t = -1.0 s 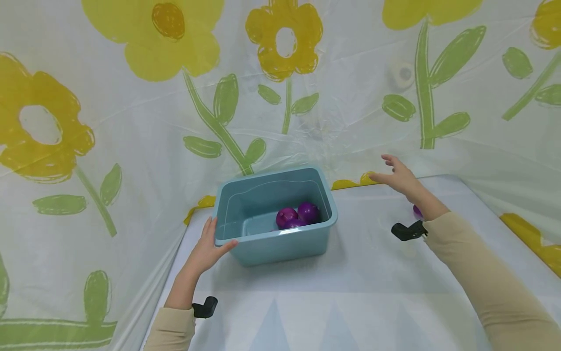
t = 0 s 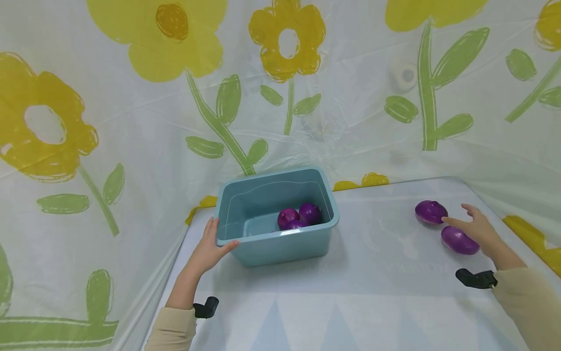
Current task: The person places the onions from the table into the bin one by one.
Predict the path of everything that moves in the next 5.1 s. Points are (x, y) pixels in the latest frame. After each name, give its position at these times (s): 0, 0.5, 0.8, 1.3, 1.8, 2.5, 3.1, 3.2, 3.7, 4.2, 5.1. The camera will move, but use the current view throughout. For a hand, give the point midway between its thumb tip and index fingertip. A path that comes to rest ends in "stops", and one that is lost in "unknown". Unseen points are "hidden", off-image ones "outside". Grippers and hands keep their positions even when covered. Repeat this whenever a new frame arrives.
light purple onion: (459, 240) (456, 237) (455, 235) (448, 221) (425, 197) (385, 170) (354, 159) (348, 158) (325, 160) (309, 170) (303, 214)
right hand: (456, 211) (459, 230) (459, 233) (449, 219) (426, 196) (384, 168) (354, 159) (348, 159) (325, 161) (307, 170) (301, 175)

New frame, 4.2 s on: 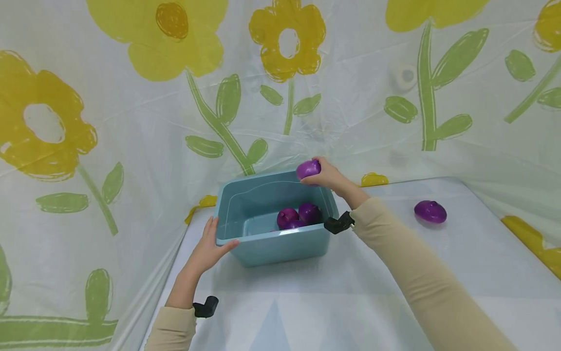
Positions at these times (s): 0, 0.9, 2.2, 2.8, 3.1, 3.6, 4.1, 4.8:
light purple onion: (309, 170) (303, 214) stops
dark purple onion: (430, 212) (430, 212) (430, 212) (430, 212) (429, 210) (428, 208) (426, 208) (427, 196)
right hand: (307, 170) (301, 174) (414, 171) (432, 193) (432, 204) (430, 210) (428, 209) (430, 196)

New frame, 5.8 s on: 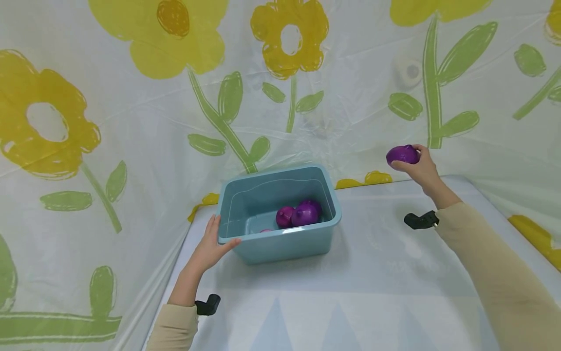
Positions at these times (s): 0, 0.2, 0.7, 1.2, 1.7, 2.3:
dark purple onion: (402, 156) (391, 149) (360, 139) (326, 149) (305, 162) (264, 211)
right hand: (405, 152) (393, 144) (361, 137) (327, 147) (305, 161) (300, 163)

